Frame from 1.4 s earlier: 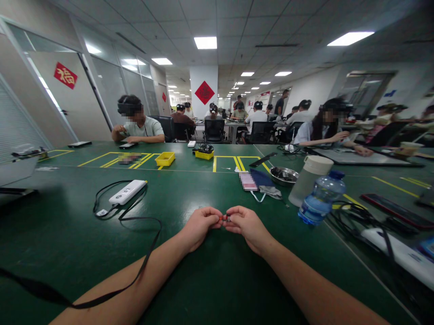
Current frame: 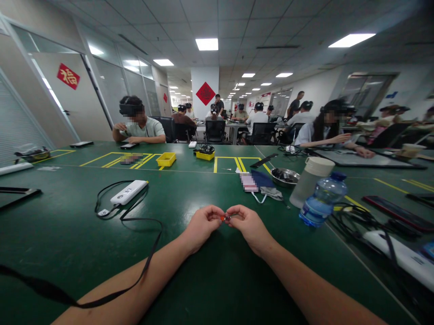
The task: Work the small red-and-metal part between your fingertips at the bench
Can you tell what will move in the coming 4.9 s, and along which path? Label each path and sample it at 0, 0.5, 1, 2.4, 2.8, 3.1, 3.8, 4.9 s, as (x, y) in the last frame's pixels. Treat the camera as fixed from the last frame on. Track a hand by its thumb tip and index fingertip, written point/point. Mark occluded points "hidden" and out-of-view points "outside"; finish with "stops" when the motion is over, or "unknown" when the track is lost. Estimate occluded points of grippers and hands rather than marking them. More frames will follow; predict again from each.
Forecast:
left hand: (224, 222)/(225, 216) (224, 223)/(224, 218) (224, 221)/(223, 217) (222, 214)/(224, 216) (225, 221)/(224, 217) (222, 218)/(221, 215) (222, 219)/(221, 215) (219, 215)/(221, 211)
right hand: (230, 221)/(228, 213) (230, 221)/(227, 213) (228, 222)/(226, 214) (230, 213)/(226, 217) (231, 213)/(227, 216) (232, 215)/(230, 212) (229, 220)/(228, 215) (235, 211)/(228, 211)

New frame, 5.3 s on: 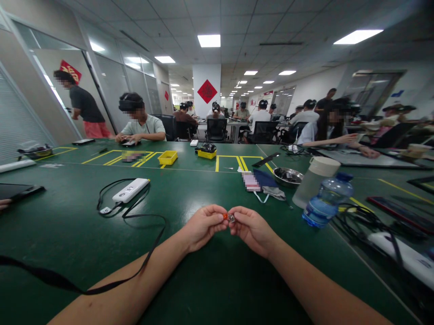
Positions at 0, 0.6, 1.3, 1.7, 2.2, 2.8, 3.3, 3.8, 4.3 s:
right hand: (236, 214)/(231, 214) (231, 218)/(231, 214) (229, 224)/(226, 216) (230, 224)/(227, 216) (230, 224)/(229, 212) (233, 222)/(230, 220) stops

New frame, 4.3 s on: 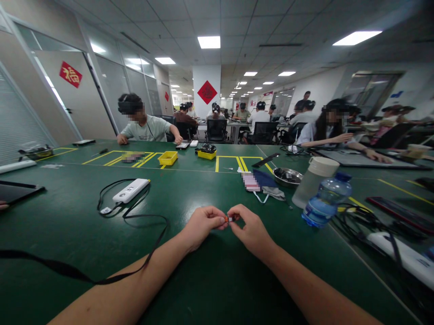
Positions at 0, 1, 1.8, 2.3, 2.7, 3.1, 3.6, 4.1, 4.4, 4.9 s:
left hand: (226, 220)/(226, 220) (217, 216)/(223, 211) (162, 196)/(160, 197) (218, 212)/(215, 202) (221, 229)/(229, 210) (227, 224)/(233, 214) (225, 218)/(225, 210) stops
right hand: (234, 224)/(228, 219) (233, 223)/(226, 210) (231, 226)/(225, 221) (235, 220)/(230, 217) (247, 222)/(238, 216) (235, 224)/(233, 223) (232, 220)/(230, 214) stops

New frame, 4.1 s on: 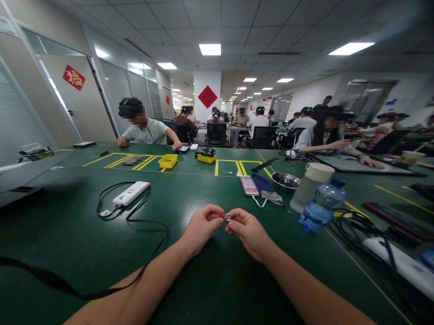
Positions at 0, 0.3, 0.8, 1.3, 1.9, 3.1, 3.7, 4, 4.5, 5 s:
left hand: (224, 220)/(224, 214) (225, 220)/(222, 214) (224, 218)/(224, 214) (222, 218)/(222, 212) (226, 223)/(225, 218) (219, 216)/(224, 218) (220, 222)/(216, 221) (169, 201)/(166, 203) (173, 202)/(169, 201) (230, 233)/(235, 218)
right hand: (230, 224)/(230, 218) (232, 222)/(230, 217) (230, 224)/(230, 217) (231, 222)/(231, 216) (229, 224)/(227, 221) (231, 225)/(225, 215) (233, 223)/(227, 217) (233, 224)/(227, 220) (230, 226)/(225, 227) (236, 221)/(230, 222)

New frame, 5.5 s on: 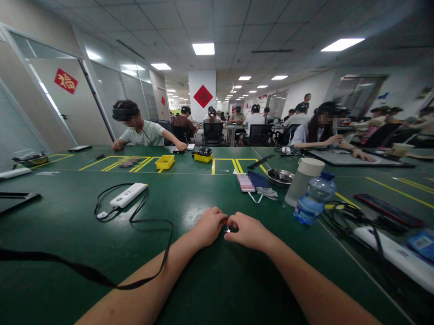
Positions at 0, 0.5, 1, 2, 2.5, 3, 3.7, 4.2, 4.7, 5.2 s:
small red-and-metal part: (228, 229) (226, 221) (225, 213) (226, 214) stops
left hand: (222, 224)/(229, 223) (224, 222)/(226, 220) (224, 215)/(224, 211) (224, 216)/(225, 212) (221, 218)/(222, 214) (220, 214)/(223, 213) (219, 212)/(222, 212) (222, 218)/(223, 214) stops
right hand: (229, 237)/(230, 229) (227, 225)/(226, 220) (229, 218)/(226, 207) (230, 213)/(227, 208) (228, 217)/(226, 213) stops

